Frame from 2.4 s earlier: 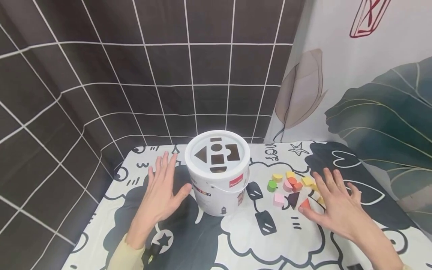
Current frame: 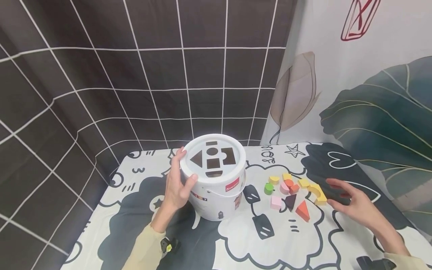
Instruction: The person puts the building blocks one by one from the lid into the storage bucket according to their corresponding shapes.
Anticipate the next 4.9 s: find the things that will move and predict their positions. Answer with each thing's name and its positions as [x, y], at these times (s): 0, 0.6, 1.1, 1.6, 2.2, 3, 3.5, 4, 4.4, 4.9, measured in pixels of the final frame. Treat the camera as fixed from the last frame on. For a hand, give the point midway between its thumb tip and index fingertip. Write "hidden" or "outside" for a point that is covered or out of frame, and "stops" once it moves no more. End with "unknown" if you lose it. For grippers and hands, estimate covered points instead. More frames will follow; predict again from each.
yellow arch block: [318, 194] [318, 194] [318, 194] [318, 194] [317, 193] [321, 191] [317, 182] [314, 176] [310, 172] [306, 169]
right hand: [330, 193] [327, 195] [323, 194] [321, 194] [322, 195] [325, 192] [321, 183] [320, 176] [314, 172] [311, 168]

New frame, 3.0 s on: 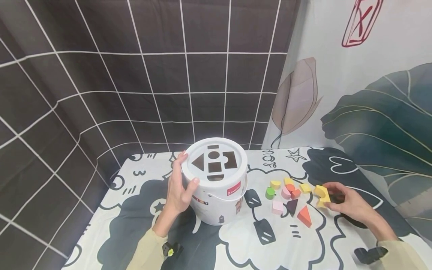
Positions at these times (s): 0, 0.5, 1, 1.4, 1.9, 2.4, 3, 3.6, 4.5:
yellow arch block: [323, 196] [318, 187] [316, 180] [312, 176] [308, 173] [300, 167] [280, 160] [262, 154] [236, 152]
right hand: [327, 197] [323, 188] [322, 180] [316, 176] [313, 173] [304, 168] [284, 160] [266, 154] [240, 152]

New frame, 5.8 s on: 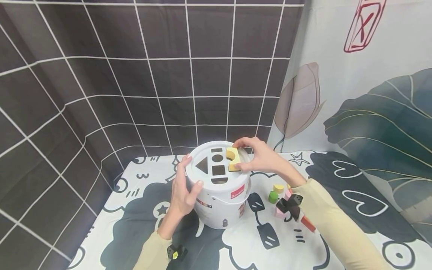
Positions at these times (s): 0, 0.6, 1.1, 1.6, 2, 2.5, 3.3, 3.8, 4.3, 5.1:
right hand: [238, 158] [248, 153] [281, 164] [305, 177] [313, 184] [316, 189] [313, 193] [312, 194] [313, 195] [311, 187]

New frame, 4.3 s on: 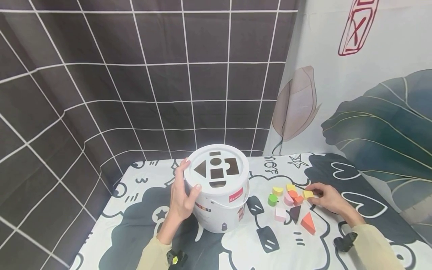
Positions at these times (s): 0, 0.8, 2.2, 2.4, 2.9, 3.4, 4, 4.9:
yellow square block: [308, 195] [307, 186] [280, 165] [273, 163] [256, 158] [237, 161] [222, 166] [217, 173]
right hand: [312, 197] [310, 189] [283, 168] [276, 166] [259, 161] [240, 162] [225, 168] [219, 172]

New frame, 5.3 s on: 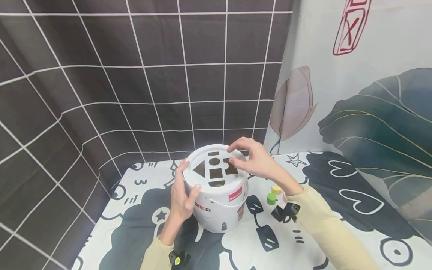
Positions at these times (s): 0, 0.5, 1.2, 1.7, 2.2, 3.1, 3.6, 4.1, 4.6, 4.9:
right hand: [233, 157] [265, 159] [296, 179] [303, 190] [305, 198] [306, 201] [305, 201] [305, 203] [306, 199] [303, 194]

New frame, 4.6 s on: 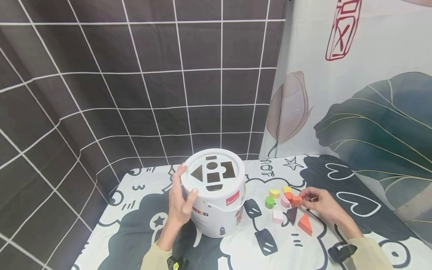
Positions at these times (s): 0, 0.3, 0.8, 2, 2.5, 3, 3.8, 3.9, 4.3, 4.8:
small orange rectangular block: [296, 201] [293, 194] [285, 182] [251, 154] [231, 149] [216, 152] [213, 166] hidden hidden hidden
right hand: [304, 202] [300, 196] [292, 183] [259, 154] [239, 148] [224, 151] [219, 151] [222, 149] [249, 146] [275, 161]

